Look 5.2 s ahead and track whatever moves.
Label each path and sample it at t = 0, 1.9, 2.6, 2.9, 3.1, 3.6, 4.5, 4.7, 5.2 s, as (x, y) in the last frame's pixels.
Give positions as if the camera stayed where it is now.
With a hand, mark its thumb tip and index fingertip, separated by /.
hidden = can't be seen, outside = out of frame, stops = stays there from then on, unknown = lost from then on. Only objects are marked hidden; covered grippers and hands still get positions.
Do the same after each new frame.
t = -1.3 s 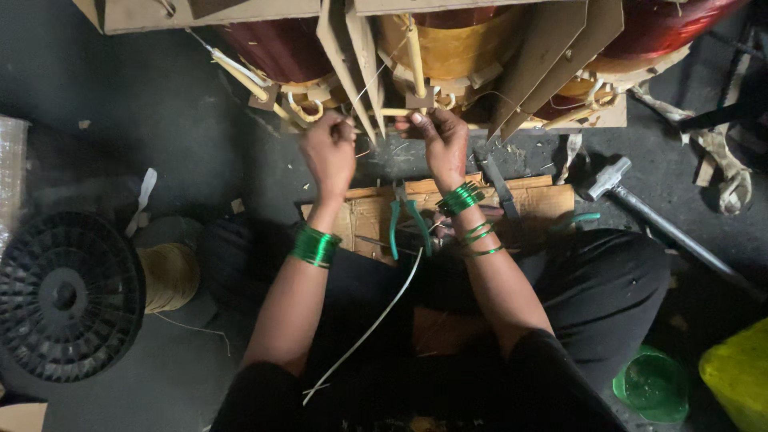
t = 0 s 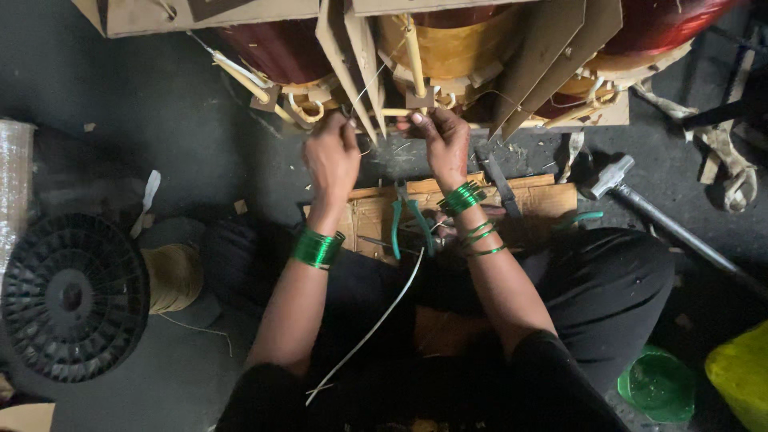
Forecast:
teal-handled long-nose pliers: (584, 217) hidden (461, 223) (420, 175) (425, 151) (435, 141) (430, 129) (435, 129) (419, 128)
left hand: (352, 115)/(349, 122) (356, 116)/(365, 120) (365, 111)/(376, 111) (363, 107)/(372, 104) (369, 104)/(378, 99) (373, 92)/(386, 92) (387, 87)/(400, 93) (375, 87)/(392, 96) (361, 80)/(377, 99)
right hand: (410, 104)/(402, 102) (574, 214)/(571, 201) (479, 227)/(474, 205) (414, 192)/(420, 189) (420, 172)/(425, 167) (435, 159)/(436, 160) (431, 143)/(450, 160) (433, 148)/(444, 155) (412, 142)/(411, 133)

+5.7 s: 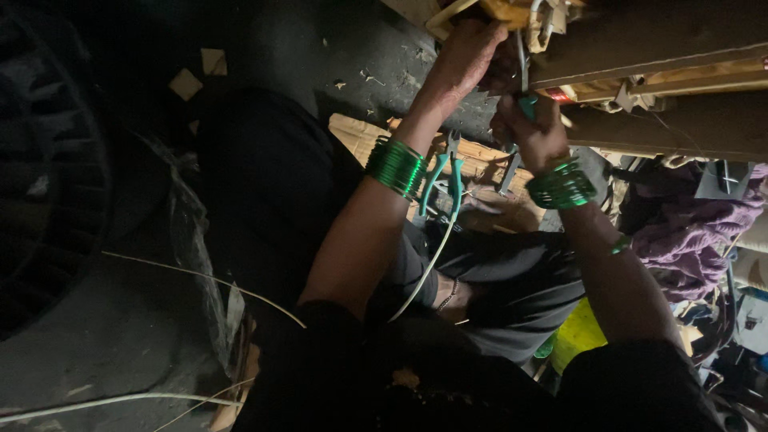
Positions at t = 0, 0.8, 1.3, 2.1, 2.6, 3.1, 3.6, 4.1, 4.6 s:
teal-handled long-nose pliers: (524, 96) (504, 112) (505, 121) (492, 137) (506, 118) (509, 118) (510, 118) (528, 109) (491, 115)
left hand: (521, 10)/(512, 43) (504, 44)/(506, 34) (504, 60)/(506, 50) (496, 67)/(501, 57) (507, 62)/(513, 50) (505, 61)/(512, 51) (511, 60)/(521, 48) (519, 57)/(529, 39) (500, 41)/(522, 41)
right hand: (505, 100)/(500, 103) (497, 127)/(494, 124) (500, 134)/(500, 137) (494, 150)/(481, 160) (505, 139)/(530, 102) (513, 138)/(538, 102) (502, 125)/(527, 120) (510, 129)/(531, 123) (473, 121)/(477, 123)

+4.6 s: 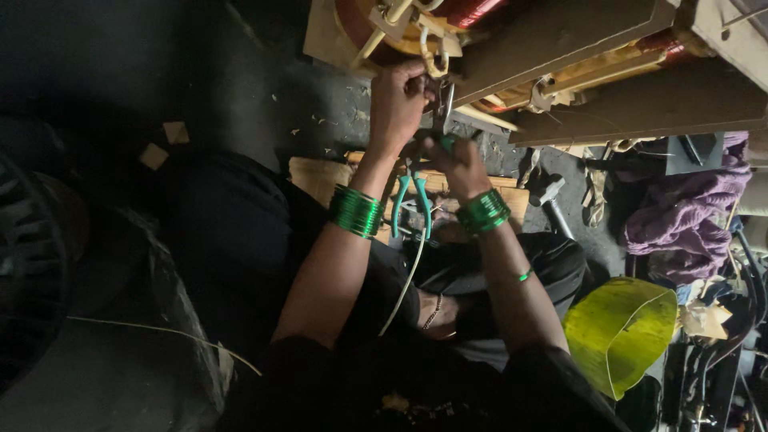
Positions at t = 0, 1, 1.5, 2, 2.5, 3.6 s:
teal-handled long-nose pliers: (443, 132) (432, 204) (413, 202) stops
left hand: (429, 67)/(448, 64) (420, 84)/(434, 62) (407, 70)/(397, 76) (383, 68)/(373, 80) (389, 73)/(387, 72) (508, 84)/(567, 30)
right hand: (425, 141)/(432, 142) (430, 203)/(428, 183) (475, 113)/(473, 86) (472, 96)/(455, 89) (469, 99)/(451, 92) (405, 196)/(424, 178)

